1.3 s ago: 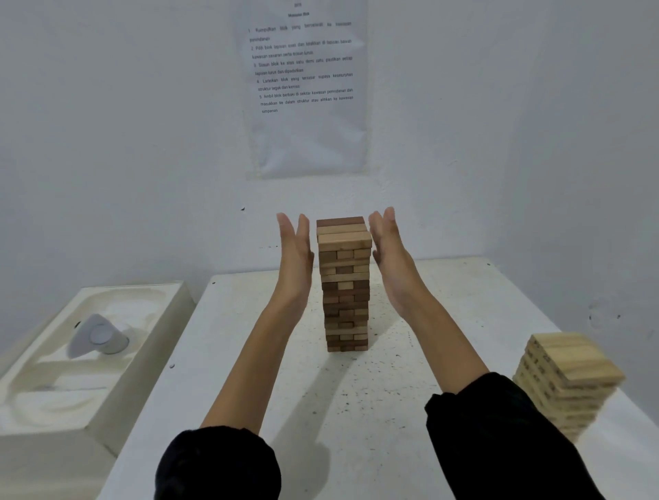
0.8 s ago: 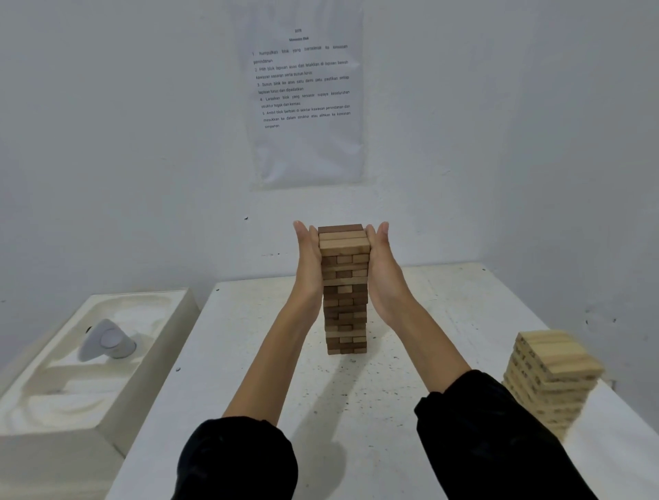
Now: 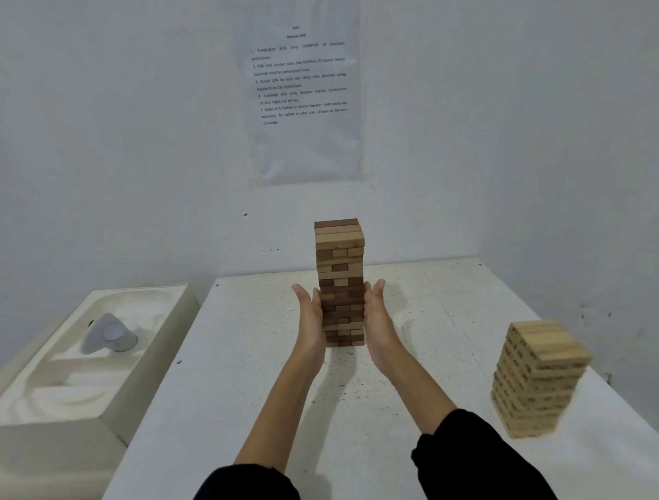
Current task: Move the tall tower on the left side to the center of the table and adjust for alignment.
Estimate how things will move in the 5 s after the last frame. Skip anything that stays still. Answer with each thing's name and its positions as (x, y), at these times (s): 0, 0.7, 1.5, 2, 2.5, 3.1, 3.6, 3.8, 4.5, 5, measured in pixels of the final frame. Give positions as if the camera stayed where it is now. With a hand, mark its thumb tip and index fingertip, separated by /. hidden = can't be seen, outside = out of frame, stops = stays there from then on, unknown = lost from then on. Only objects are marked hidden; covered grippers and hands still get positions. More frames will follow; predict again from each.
short light wooden block tower: (537, 378) (537, 378) (537, 378) (537, 378) (537, 378) (537, 378) (537, 378) (536, 377) (532, 376) (477, 347)
left hand: (295, 283)/(324, 283) (303, 305)/(329, 294) (360, 350)/(352, 341) (442, 284)/(460, 276) (491, 352)/(491, 333) (533, 452)/(500, 374) (533, 438)/(509, 380) (533, 438)/(508, 384) (539, 439)/(505, 385) (486, 405)/(469, 362)
right hand: (379, 280)/(352, 280) (384, 306)/(353, 302) (376, 349)/(371, 328) (547, 236)/(527, 208) (597, 346)/(560, 334) (543, 442)/(527, 384) (529, 437)/(522, 385) (529, 438)/(519, 386) (526, 438)/(506, 387) (471, 399)/(464, 361)

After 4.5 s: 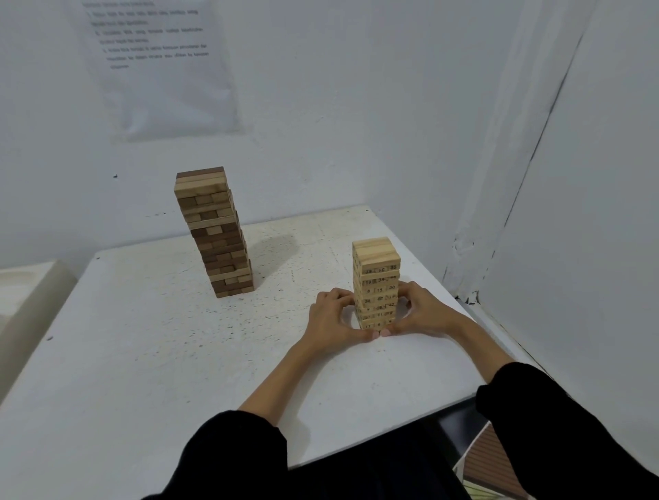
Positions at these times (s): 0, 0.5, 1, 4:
short light wooden block tower: (376, 285) (338, 271) (307, 248) (287, 236)
left hand: (382, 332)/(368, 300) (348, 316)/(341, 287) (317, 291)/(306, 261) (274, 255)/(296, 244)
right hand: (377, 335)/(368, 301) (340, 316)/(336, 286) (311, 290)/(312, 266) (319, 247)/(297, 244)

